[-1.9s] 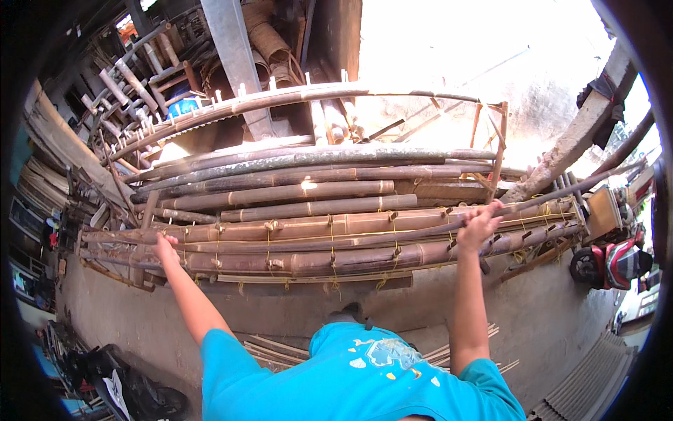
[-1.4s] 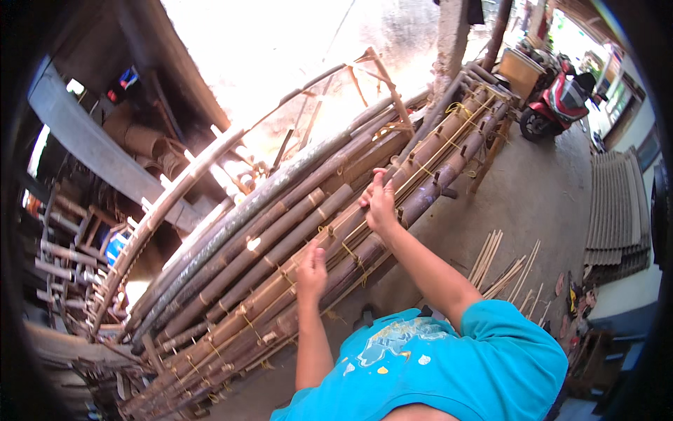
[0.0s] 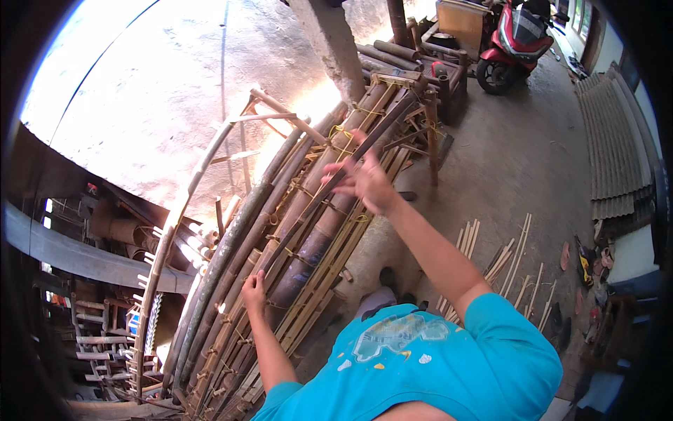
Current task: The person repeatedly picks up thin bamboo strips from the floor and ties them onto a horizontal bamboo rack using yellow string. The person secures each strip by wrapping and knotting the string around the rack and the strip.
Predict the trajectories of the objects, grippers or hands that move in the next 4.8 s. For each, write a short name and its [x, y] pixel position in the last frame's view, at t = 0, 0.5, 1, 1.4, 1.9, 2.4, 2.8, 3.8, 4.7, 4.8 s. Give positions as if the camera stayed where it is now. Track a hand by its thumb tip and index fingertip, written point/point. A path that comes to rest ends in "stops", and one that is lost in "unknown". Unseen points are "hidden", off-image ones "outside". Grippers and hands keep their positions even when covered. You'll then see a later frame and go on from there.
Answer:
dark thin bamboo strip: [282, 244] [296, 153] [318, 146] [339, 119] [349, 118] [351, 116] [350, 105] [325, 112] stops
yellow string: hidden [389, 86] [389, 86] [389, 86] [389, 86] [389, 86] [389, 86] [406, 93] [398, 80] [395, 89]
left hand: [262, 272]/[263, 279] [328, 179]/[326, 188] [350, 158]/[349, 165] [360, 129]/[358, 129] [368, 129]/[366, 130] [371, 126]/[366, 128] [369, 119]/[367, 120] [392, 99]/[386, 101] [365, 75]/[369, 79] [355, 83]/[353, 89]
right hand: [347, 162]/[344, 146] [358, 124]/[359, 121] [390, 124]/[392, 130] [397, 144]/[399, 151] [397, 127]/[391, 134] [402, 121]/[396, 126] [346, 103]/[353, 103] [427, 96]/[423, 97] [416, 109]/[424, 114] [419, 111]/[425, 115]

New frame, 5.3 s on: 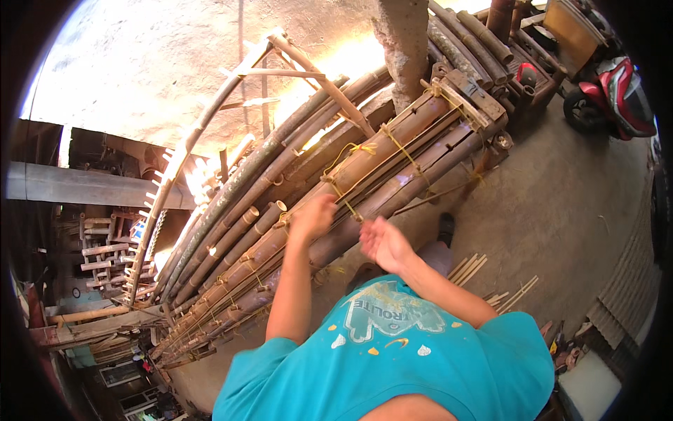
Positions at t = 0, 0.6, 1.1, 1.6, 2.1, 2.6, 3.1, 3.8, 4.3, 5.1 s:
yellow string: [345, 202] [333, 230] [339, 206] [284, 254] stops
yellow string: hidden [284, 247] [266, 258] [251, 267] [292, 258] [307, 235] [253, 277] stops
yellow string: hidden hidden hidden hidden [255, 277] [255, 277] [261, 269] [256, 280] [236, 290] [219, 312]
left hand: [333, 205]/[330, 199] [336, 203]/[338, 205] [322, 159]/[319, 158] [302, 238]/[301, 233] [287, 235]/[294, 238] [217, 192]/[217, 190] [266, 264]/[261, 257] [233, 237]/[242, 236] [225, 267]/[225, 262] [232, 287]/[236, 283]
right hand: [378, 220]/[367, 224] [332, 242]/[348, 243] [350, 263]/[353, 256] [251, 260]/[253, 256] [301, 294]/[317, 293] [434, 273]/[422, 267] [239, 275]/[236, 280] [266, 311]/[278, 315] [252, 316]/[251, 312] [220, 313]/[232, 314]

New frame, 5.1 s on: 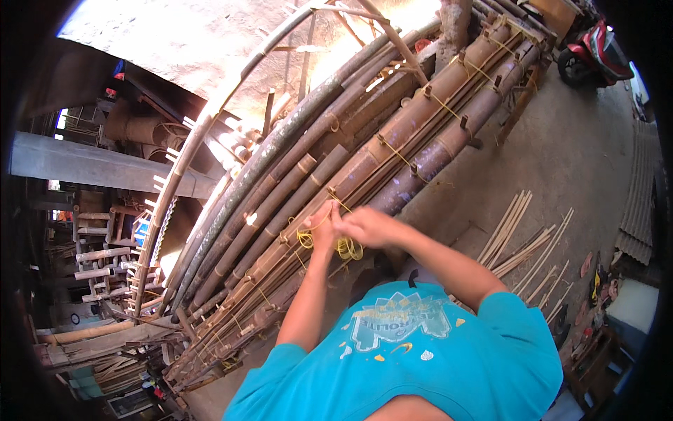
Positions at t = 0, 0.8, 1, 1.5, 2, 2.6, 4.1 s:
yellow string: [336, 226] [351, 205] [362, 185] stops
yellow string: hidden hidden [305, 252] [286, 248] [309, 244] [314, 233] [314, 233]
yellow string: hidden hidden hidden [257, 279] [257, 279] [267, 293] [240, 324]
left hand: [336, 204]/[336, 203] [317, 160]/[316, 161] [284, 197]/[281, 193] [301, 245]/[304, 241] [271, 214]/[282, 214] [264, 288]/[263, 279] [243, 311]/[241, 304]
right hand: [339, 227]/[351, 233] [376, 265]/[381, 262] [337, 296]/[330, 283] [265, 224]/[277, 212] [305, 298]/[318, 299] [301, 294]/[292, 298] [266, 322]/[262, 326]

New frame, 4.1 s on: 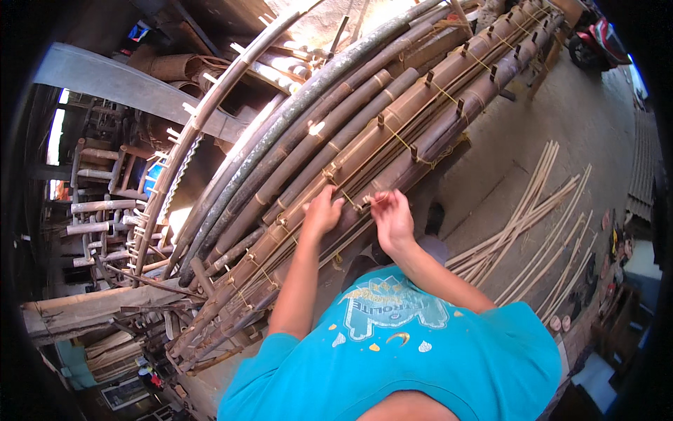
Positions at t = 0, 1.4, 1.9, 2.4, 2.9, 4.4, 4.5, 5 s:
yellow string: [289, 234] [289, 234] [265, 248] [297, 243] [298, 236] stops
yellow string: hidden hidden hidden [250, 271] [250, 271] [266, 267] [271, 261] [271, 261]
yellow string: hidden hidden hidden hidden [277, 295] [277, 295] [277, 295] [231, 285]
left hand: [340, 197]/[334, 191] [282, 211]/[277, 201] [296, 225]/[300, 221] [273, 208]/[284, 209] [248, 223]/[251, 224] [242, 229]/[243, 226] [225, 255]/[223, 250] [248, 287]/[248, 278]
right hand: [393, 192]/[388, 198] [319, 282]/[317, 282] [262, 202]/[286, 196] [304, 296]/[321, 298] [294, 311]/[294, 307] [281, 313]/[282, 307] [268, 329]/[264, 321] [210, 301]/[222, 289]

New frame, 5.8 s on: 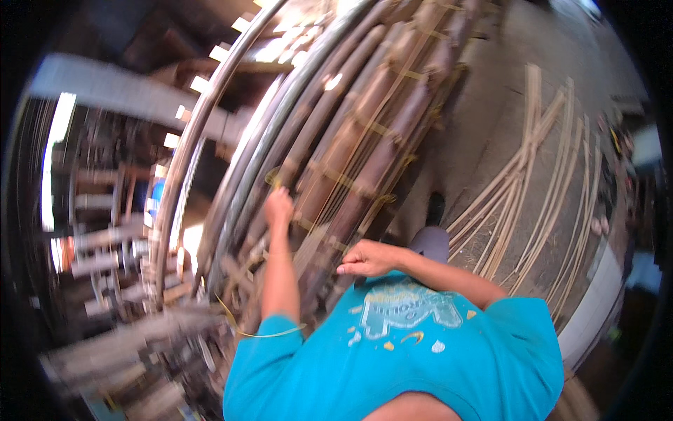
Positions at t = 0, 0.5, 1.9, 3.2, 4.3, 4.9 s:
pale thin bamboo strip: hidden [487, 182] [559, 61] outside outside outside
left hand: [282, 190]/[282, 195] [445, 103]/[441, 99] [510, 125]/[502, 123] outside outside outside
right hand: [344, 263]/[356, 268] [504, 162]/[499, 168] [554, 76]/[553, 78] [523, 15]/[520, 17] outside outside

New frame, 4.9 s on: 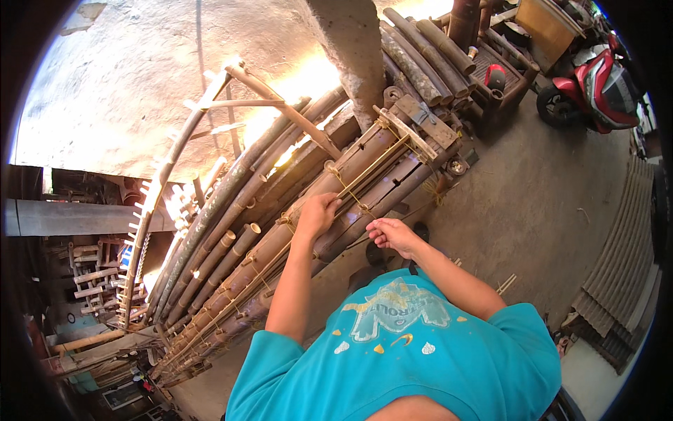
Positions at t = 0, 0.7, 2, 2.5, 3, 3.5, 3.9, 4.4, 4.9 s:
pale thin bamboo strip: [286, 250] [287, 247] [325, 211] [316, 221] [316, 221] [261, 279] [261, 275] [269, 265] [235, 298]
yellow string: [400, 139] [400, 139] [372, 158] [412, 153] [405, 139] stops
yellow string: [350, 193] [328, 199] [349, 186] stops
yellow string: [289, 226] [289, 226] [289, 226] [289, 226] [290, 233] [290, 240] [309, 250] [295, 245] [295, 245]
yellow string: hidden hidden hidden hidden hidden [253, 280] [253, 280] [238, 284] [224, 287]
left hand: [340, 202]/[339, 199] [347, 190]/[346, 190] [399, 149]/[394, 152] [391, 131]/[394, 137] [315, 141]/[311, 140] [302, 234]/[300, 226] [296, 234]/[301, 233] [278, 202]/[273, 197] [268, 265]/[268, 259]
right hand: [376, 222]/[370, 230] [315, 160]/[324, 164] [346, 136]/[354, 133] [419, 199]/[427, 207] [373, 250]/[370, 244] [244, 238]/[252, 236] [319, 290]/[331, 289] [302, 308]/[300, 302] [214, 268]/[223, 266]

